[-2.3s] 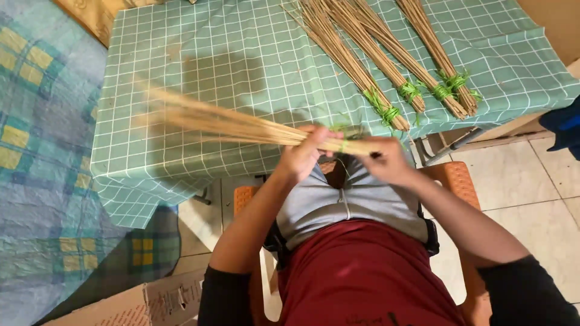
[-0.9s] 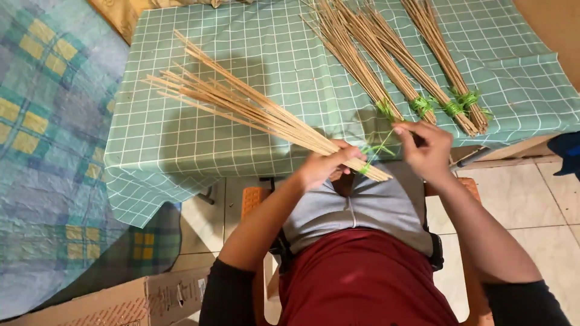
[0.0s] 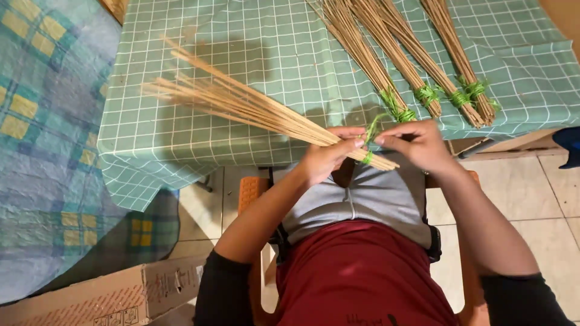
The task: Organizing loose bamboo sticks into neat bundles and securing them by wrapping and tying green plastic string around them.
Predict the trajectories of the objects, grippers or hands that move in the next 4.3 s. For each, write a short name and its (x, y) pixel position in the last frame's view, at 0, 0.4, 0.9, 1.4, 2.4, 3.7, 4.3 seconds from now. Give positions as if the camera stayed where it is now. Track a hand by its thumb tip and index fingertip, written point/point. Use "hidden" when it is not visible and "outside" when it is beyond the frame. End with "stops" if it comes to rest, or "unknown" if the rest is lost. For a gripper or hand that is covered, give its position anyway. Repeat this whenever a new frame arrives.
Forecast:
bamboo stick bundle: (276, 118) (238, 105) (267, 115) (237, 108) (258, 114) (250, 113) (255, 123)
green plastic string: (370, 145) (347, 141) (364, 150) (357, 141) (360, 147) (355, 146) (354, 136)
left hand: (360, 142)/(362, 129) (344, 124)/(343, 115) (358, 133)/(359, 122) (351, 129)/(353, 120) (359, 137)/(352, 117) (352, 133)/(350, 126) (342, 120)/(341, 115)
right hand: (378, 140)/(375, 137) (347, 170)/(337, 168) (364, 159)/(361, 158) (387, 135)/(387, 135) (370, 150)/(369, 152) (368, 145)/(371, 151) (352, 165)/(343, 162)

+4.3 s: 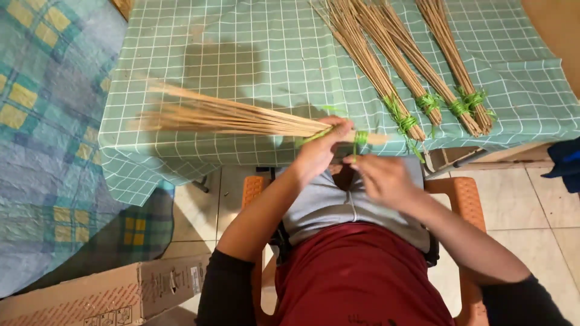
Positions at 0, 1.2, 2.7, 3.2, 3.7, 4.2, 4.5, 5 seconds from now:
bamboo stick bundle: (263, 122) (234, 127) (237, 122) (240, 122) (236, 127) (237, 122) (237, 124) (245, 120)
green plastic string: (360, 139) (348, 128) (345, 131) (346, 128) (345, 133) stops
left hand: (349, 122)/(347, 118) (339, 127)/(337, 124) (342, 119)/(333, 113) (344, 124)/(336, 120) (347, 126)/(349, 119) (348, 127)/(344, 123) (346, 125)/(346, 121) (337, 120)/(341, 115)
right hand: (357, 167)/(349, 163) (352, 176)/(338, 170) (354, 124)/(352, 123) (357, 122)/(357, 121) (354, 125)/(357, 124) (351, 130)/(355, 128) (354, 130)/(356, 128) (357, 125)/(360, 124)

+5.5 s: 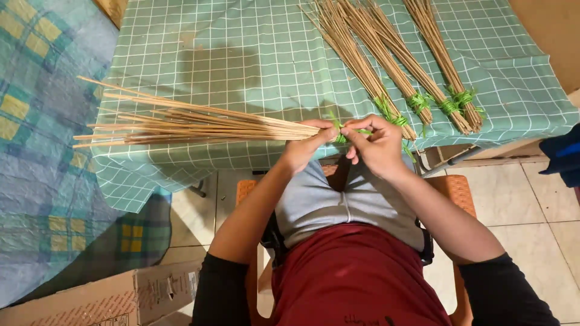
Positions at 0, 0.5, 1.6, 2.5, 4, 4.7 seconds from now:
bamboo stick bundle: (231, 126) (227, 125) (229, 132) (221, 132) (212, 125) (232, 100)
left hand: (339, 132)/(336, 125) (342, 132)/(342, 127) (340, 124)/(338, 120) (342, 125)/(343, 127) (337, 118)/(337, 122) (322, 115)/(317, 120)
right hand: (346, 129)/(349, 128) (344, 133)/(346, 131) (348, 131)/(352, 128) (347, 131)/(348, 127) (350, 139)/(352, 141) (352, 157)/(355, 162)

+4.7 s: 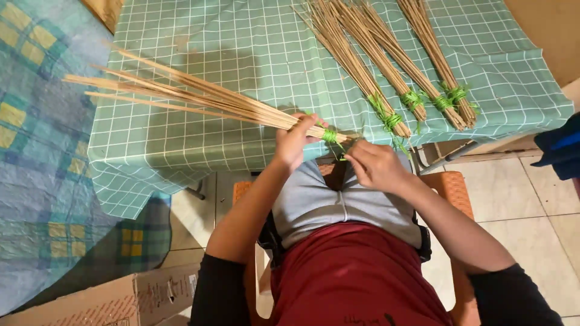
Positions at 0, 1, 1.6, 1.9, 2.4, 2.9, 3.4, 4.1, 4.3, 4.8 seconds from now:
bamboo stick bundle: (227, 102) (305, 60) (384, 58) (375, 67) stops
green plastic string: (331, 137) (372, 139) (406, 125) (420, 136) stops
bamboo stick bundle: (435, 53) (435, 53) (435, 53) (435, 53) (435, 53) (435, 53) (438, 50) (470, 5) (440, 16) (248, 117)
green plastic string: (457, 94) (457, 94) (457, 94) (457, 94) (457, 94) (457, 94) (461, 91) (483, 68) (458, 70) (342, 143)
left hand: (316, 116)/(312, 120) (334, 135)/(334, 122) (328, 138)/(333, 126) (329, 137)/(334, 128) (330, 137)/(334, 129) (329, 134)/(332, 129) (328, 133)/(331, 131) (327, 134)/(331, 131) (330, 132)/(331, 130) (328, 122)/(338, 121)
right hand: (348, 156)/(351, 162) (362, 144)/(365, 128) (405, 115)/(414, 106) (398, 116)/(426, 89) (393, 119)/(419, 96) (398, 115)/(418, 97) (454, 107)/(473, 92) (488, 87)/(481, 89) (465, 91)/(462, 84) (362, 142)/(355, 139)

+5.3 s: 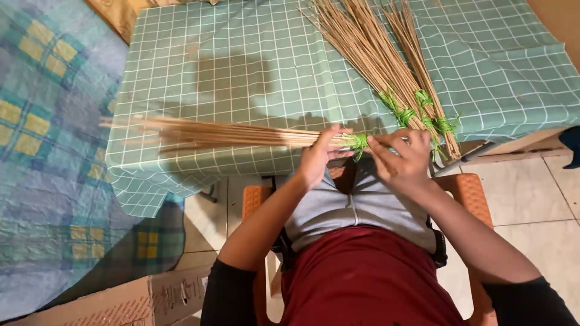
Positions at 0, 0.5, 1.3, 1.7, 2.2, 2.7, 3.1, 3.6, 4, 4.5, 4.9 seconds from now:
bamboo stick bundle: (263, 137) (252, 162) (256, 163) (264, 147) (263, 147) (265, 147) (266, 146) (270, 136) (272, 133) (267, 134) (258, 136)
green plastic string: (358, 142) (364, 139) (373, 141) (370, 139) (368, 139) (369, 132) (359, 127) (358, 123) (364, 144) (368, 147) (371, 150)
left hand: (337, 123)/(348, 131) (348, 131)/(360, 134) (358, 142)/(361, 141) (337, 127)/(349, 137) (325, 119)/(350, 130) (317, 119)/(346, 126) (306, 113)/(334, 125) (291, 110)/(319, 120) (312, 114)/(334, 133) (326, 125)/(343, 140) (332, 129)/(346, 144)
right hand: (369, 143)/(368, 142) (372, 141)/(374, 143) (381, 146)/(382, 136) (368, 149)/(372, 140) (373, 147)/(374, 147) (369, 142)/(372, 141) (358, 158)/(361, 157) (380, 135)/(376, 123) (381, 144)/(378, 129) (370, 158)/(372, 138) (367, 160)/(369, 140)

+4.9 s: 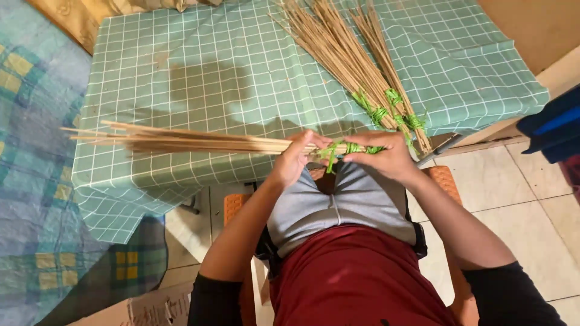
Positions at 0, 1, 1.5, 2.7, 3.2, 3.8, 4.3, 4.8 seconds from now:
bamboo stick bundle: (236, 143) (242, 137) (231, 139) (244, 101) (297, 83) (300, 93) stops
green plastic string: (349, 149) (375, 136) (419, 100) (420, 84) stops
bamboo stick bundle: (334, 69) (334, 69) (334, 69) (334, 69) (334, 69) (334, 69) (337, 78) (343, 82)
left hand: (310, 132)/(325, 145) (280, 119)/(301, 135) (264, 115)/(285, 127) (312, 126)/(318, 131) (304, 128)/(299, 119) (296, 128)/(297, 124) stops
right hand: (346, 160)/(346, 141) (364, 143)/(367, 129) (408, 99)/(419, 84) (319, 159)/(314, 140) (310, 120)/(317, 106) (370, 122)/(386, 106) (364, 115)/(369, 128) (378, 130)/(390, 138)

